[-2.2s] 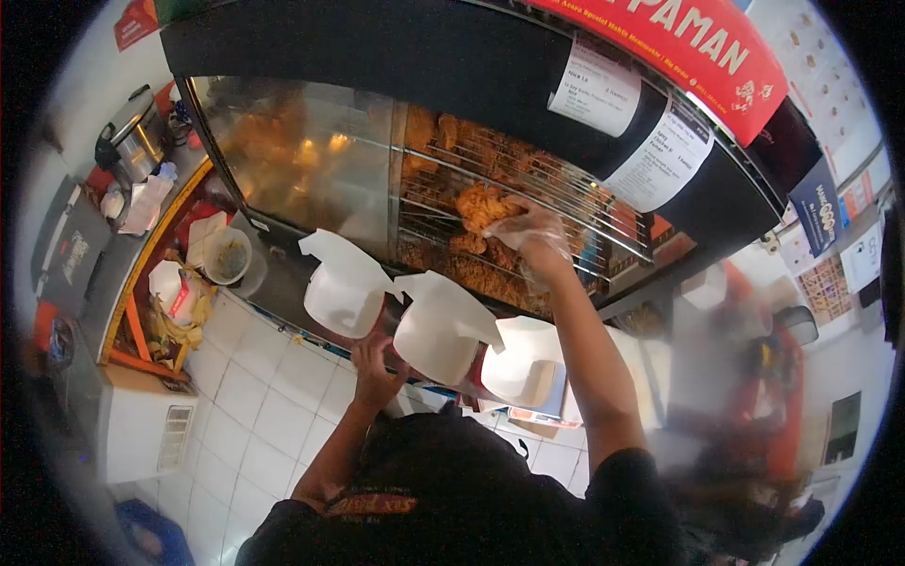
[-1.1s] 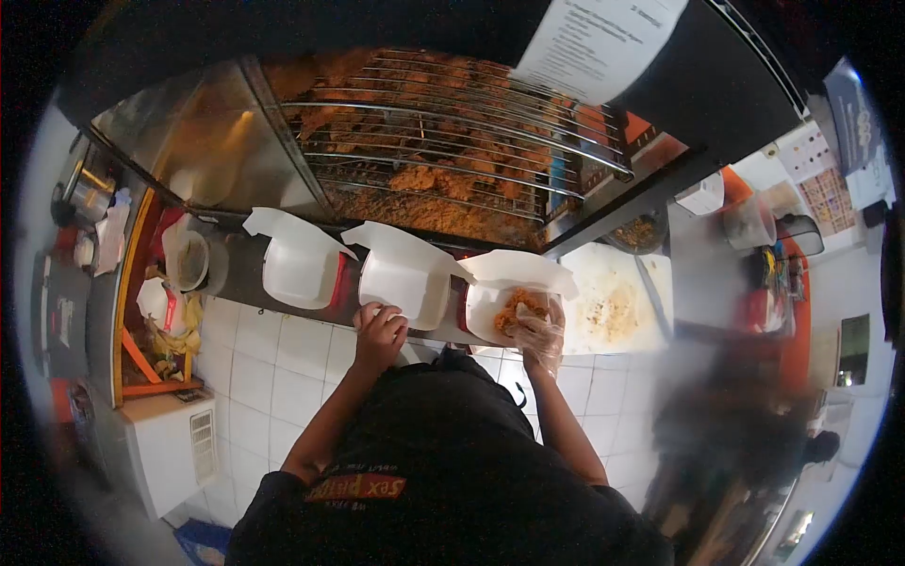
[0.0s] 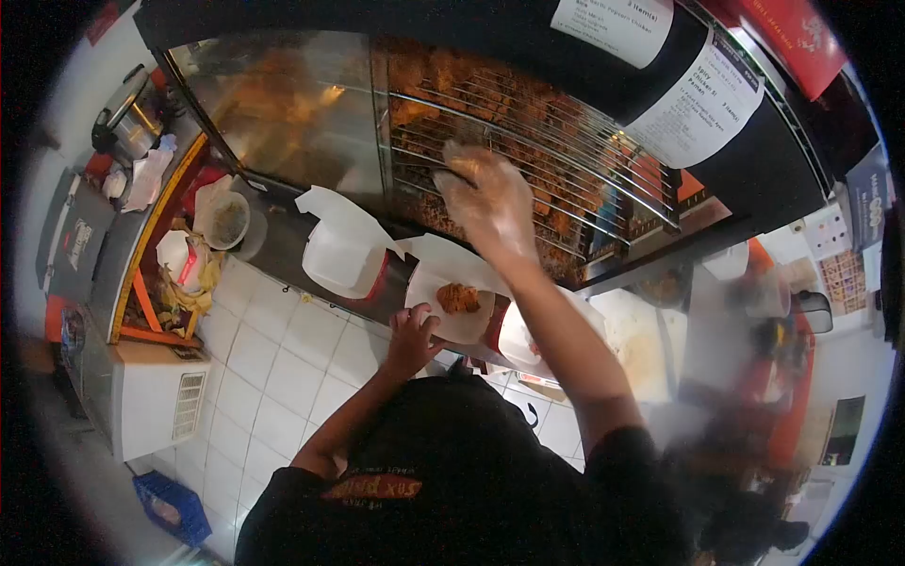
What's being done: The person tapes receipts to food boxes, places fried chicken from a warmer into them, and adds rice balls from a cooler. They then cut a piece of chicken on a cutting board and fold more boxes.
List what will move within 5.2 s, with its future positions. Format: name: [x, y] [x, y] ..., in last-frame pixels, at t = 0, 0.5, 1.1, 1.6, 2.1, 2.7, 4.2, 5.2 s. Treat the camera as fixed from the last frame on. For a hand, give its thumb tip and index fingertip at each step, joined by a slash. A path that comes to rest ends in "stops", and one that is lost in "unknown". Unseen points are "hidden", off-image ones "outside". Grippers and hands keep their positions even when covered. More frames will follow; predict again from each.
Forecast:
fried chicken piece: hidden hidden [455, 131] [358, 256] [358, 259] [368, 270] stops
sliding glass warmer door: [290, 120] [290, 120] [290, 120] [290, 120] [290, 120] [290, 120] [331, 129] hidden
left hand: [441, 339]/[437, 319] [385, 362]/[375, 344] [370, 339]/[361, 324] [362, 335]/[351, 315] [359, 309]/[347, 290] [445, 320]/[442, 321] [401, 151]/[356, 150] [184, 354]/[187, 339]
right hand: [453, 175]/[457, 154] [409, 113]/[418, 110] [448, 147]/[465, 150] [354, 272]/[349, 235] [342, 263]/[339, 258] [522, 388]/[505, 358] [666, 342]/[666, 334] [198, 263]/[196, 254]

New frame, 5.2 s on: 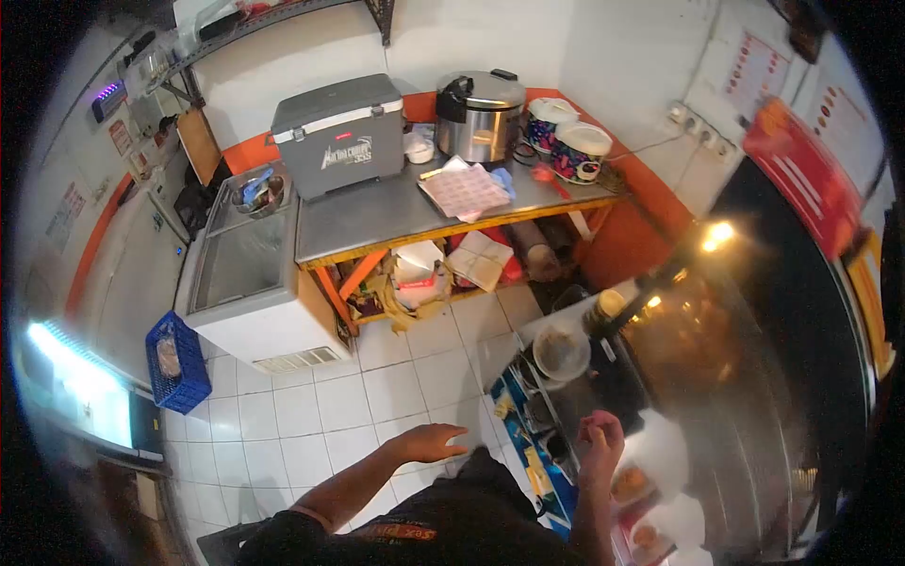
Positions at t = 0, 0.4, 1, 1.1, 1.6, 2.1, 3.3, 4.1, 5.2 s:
gray cooler lid: [334, 105] [334, 105] [336, 105] [335, 104] [329, 64] hidden [319, 57] [319, 57] hidden
wrapped white rice ball: hidden hidden hidden hidden [363, 127] hidden [268, 148] [324, 133] [637, 443]
wrapped white rice ball: hidden hidden hidden hidden [307, 161] [307, 161] hidden [348, 101] [512, 537]
wrapped white rice ball: hidden hidden hidden hidden [307, 170] [307, 170] hidden [355, 86] [522, 559]
left hand: [467, 448]/[466, 427] [388, 280]/[385, 271] [297, 121]/[297, 108] [295, 116]/[297, 105] [285, 46]/[280, 44] unknown
right hand: [592, 423]/[598, 414] [507, 245]/[507, 240] [410, 148]/[410, 144] [402, 136]/[405, 137] [358, 125]/[364, 124] unknown

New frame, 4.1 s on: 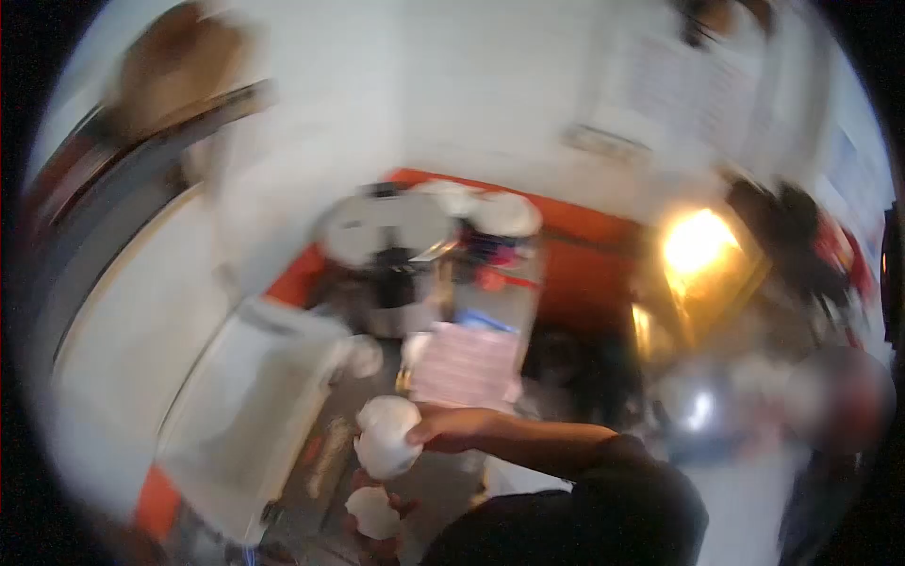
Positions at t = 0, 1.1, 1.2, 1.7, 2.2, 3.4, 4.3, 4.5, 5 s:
white and red paper food box: hidden [746, 391] [746, 391] [746, 391] [746, 391] [745, 393] [744, 393] [757, 393] [809, 395]
white and red paper food box: hidden [772, 395] [772, 395] [772, 395] [773, 395] [765, 401] [764, 403] [775, 403] [818, 401]
white and red paper food box: hidden [793, 396] [793, 396] [793, 396] [793, 396] [804, 388] [791, 398] [797, 401] [831, 397]
fried chicken piece: hidden [790, 405] [790, 405] [790, 405] [790, 405] hidden [792, 409] [795, 413] [829, 409]
fried chicken drumstick: hidden [765, 406] [765, 406] [765, 406] [765, 406] [763, 409] [761, 411] [771, 411] [813, 408]
wrapped white rice ball: [373, 512] [754, 387] [751, 382] [758, 380] [762, 382] [759, 386] [760, 387] [773, 387] [799, 374]
wrapped white rice ball: [385, 450] [770, 470] [775, 458] [779, 395] [775, 390] [764, 398] [758, 401] [768, 402] [812, 401]
wrapped white rice ball: [389, 420] [781, 467] [786, 455] [790, 389] [802, 390] [799, 396] [783, 405] [788, 407] [824, 405]
white printed receipt: hidden [857, 312] [857, 312] [857, 312] [857, 312] [807, 376] [796, 395] [799, 398] [832, 394]
left hand: [349, 513]/[369, 483] [759, 388]/[752, 378] [754, 387]/[750, 375] [763, 389]/[763, 381] [773, 403]/[773, 398] [765, 392]/[761, 389] [764, 393]/[762, 389] [775, 393]/[772, 389] [819, 392]/[817, 386]
right hand: [414, 434]/[368, 417] [790, 464]/[778, 464] [795, 451]/[784, 452] [795, 384]/[783, 390] [801, 389]/[797, 393] [801, 389]/[801, 387] [795, 409]/[794, 408] [801, 412]/[796, 407] [834, 405]/[828, 401]

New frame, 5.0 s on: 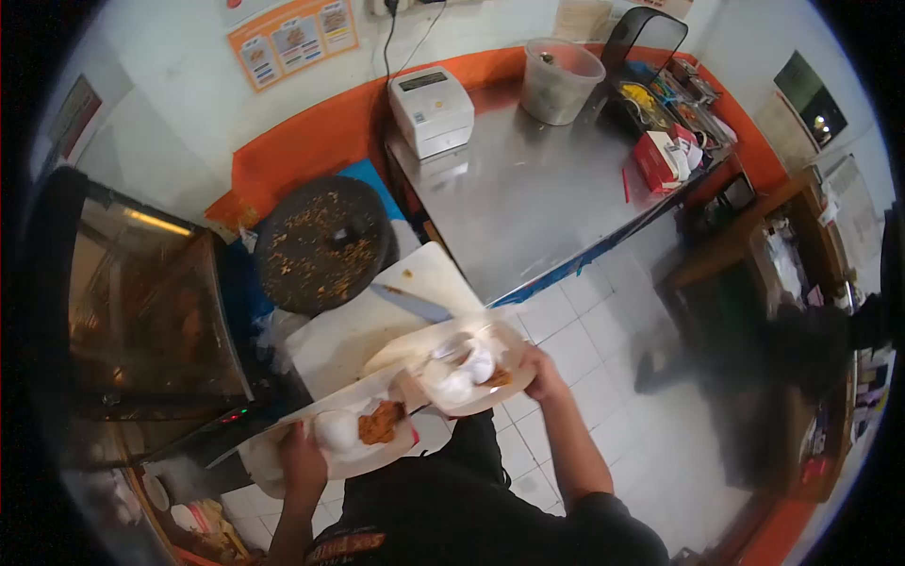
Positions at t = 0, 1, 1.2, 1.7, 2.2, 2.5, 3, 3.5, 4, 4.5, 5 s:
white and red paper food box: [271, 456] [478, 182] [469, 190] stops
white and red paper food box: [361, 427] [553, 170] [539, 176] stops
white and red paper food box: [464, 365] [602, 153] stops
fried chicken drumstick: [380, 422] [560, 191] stops
sliding glass warmer door: [146, 395] [146, 395] [146, 395] [146, 395] [146, 395] [146, 395] [146, 395] [124, 427] [91, 476] stops
wrapped white rice ball: [250, 399] [462, 200] stops
wrapped white rice ball: [337, 430] [532, 185] stops
left hand: [311, 434]/[303, 417] [513, 193]/[506, 184] [377, 276]/[371, 274] [282, 373]/[277, 372] [282, 441]/[276, 430] [251, 440]/[269, 415] [236, 480]/[247, 448] [174, 538]/[158, 500] [88, 400]/[80, 385] [68, 363]/[70, 358] [93, 441]/[92, 430]
right hand: [520, 360]/[501, 336] [635, 217]/[628, 211] [605, 270]/[598, 267] [365, 310]/[365, 291] [281, 416]/[278, 405] [274, 459]/[263, 449] [297, 527]/[289, 526] [173, 459]/[155, 413] [210, 479]/[201, 465] [374, 437]/[373, 417] [460, 335]/[461, 313]

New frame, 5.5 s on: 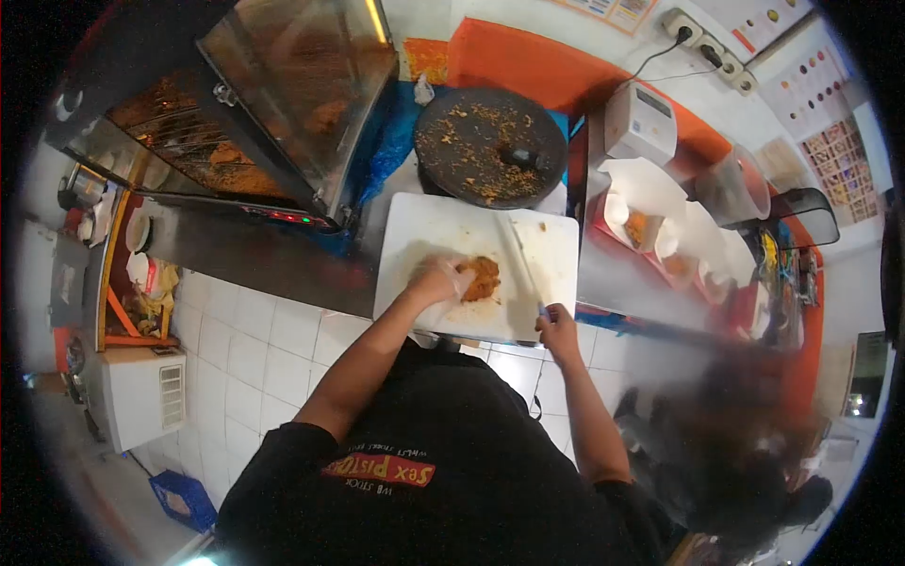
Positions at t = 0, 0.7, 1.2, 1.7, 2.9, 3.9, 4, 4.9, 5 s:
blue kitchen knife: [527, 272] [477, 278] [479, 282] [474, 276] [460, 280] [490, 275] [492, 276] [509, 278] [509, 275]
left hand: [458, 267]/[463, 260] [451, 247]/[469, 233] [444, 250]/[466, 234] [446, 243]/[470, 224] [427, 254]/[451, 231] [450, 247]/[479, 225] [453, 250]/[483, 229] [466, 246]/[499, 224] [470, 246]/[502, 224]
right hand: [538, 312]/[541, 310] [488, 303]/[492, 320] [486, 305]/[494, 320] [480, 301]/[486, 319] [468, 309]/[478, 326] [494, 301]/[502, 319] [499, 301]/[507, 319] [514, 301]/[520, 318] [514, 301]/[520, 317]

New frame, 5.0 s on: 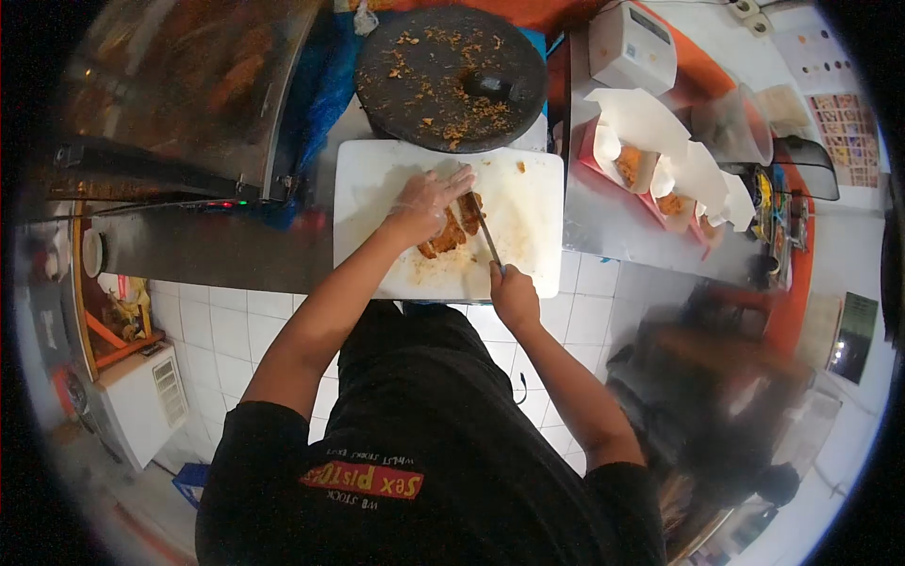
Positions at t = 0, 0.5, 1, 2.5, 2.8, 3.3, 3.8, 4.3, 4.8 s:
blue kitchen knife: [485, 231] [476, 217] [491, 215] [458, 234] [437, 236] [437, 237] [430, 229] [471, 214] [471, 246]
flat fried chicken fillet: [451, 226] [449, 222] [448, 220] [436, 230] [434, 229] [433, 225] stops
left hand: [436, 202]/[472, 173] [427, 192]/[458, 160] [426, 249]/[414, 216] [414, 226]/[403, 185] [402, 221]/[416, 190] [402, 203]/[425, 181] [396, 194]/[419, 176] [360, 211]/[376, 174] [260, 305]/[244, 278]
right hand: [493, 262]/[501, 277] [483, 245]/[493, 262] [518, 247]/[524, 269] [478, 273]/[478, 296] [458, 269]/[462, 287] [451, 270]/[458, 289] [442, 265]/[451, 285] [493, 255]/[505, 269] [375, 252]/[375, 240]

